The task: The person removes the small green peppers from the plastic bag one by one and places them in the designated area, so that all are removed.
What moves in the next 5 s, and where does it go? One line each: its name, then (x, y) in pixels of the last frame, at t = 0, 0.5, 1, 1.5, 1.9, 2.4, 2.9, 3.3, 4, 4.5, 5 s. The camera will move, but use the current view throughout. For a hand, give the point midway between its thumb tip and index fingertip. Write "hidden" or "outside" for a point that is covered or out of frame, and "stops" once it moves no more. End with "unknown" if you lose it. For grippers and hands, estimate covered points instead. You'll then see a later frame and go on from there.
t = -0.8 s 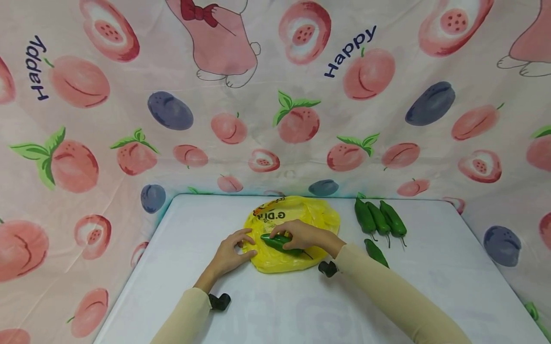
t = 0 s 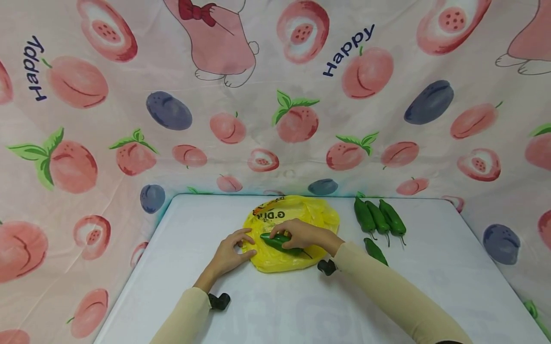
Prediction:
small green pepper: (282, 244) (281, 243) (281, 239) (281, 233) (285, 232) (302, 229) (330, 230) (353, 231) (394, 244) (406, 253) (406, 264)
right hand: (278, 243) (277, 243) (278, 240) (277, 233) (281, 233) (298, 228) (326, 227) (349, 227) (389, 237) (404, 244) (405, 253)

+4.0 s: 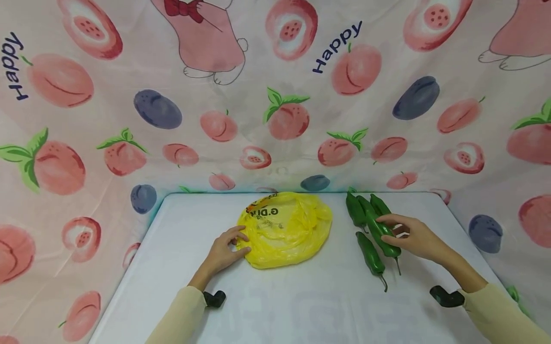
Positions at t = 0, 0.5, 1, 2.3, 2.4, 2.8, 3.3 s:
small green pepper: (384, 238) (396, 246) (397, 256) stops
right hand: (380, 230) (394, 237) (395, 246) (391, 246) (392, 246) (394, 244) (399, 232)

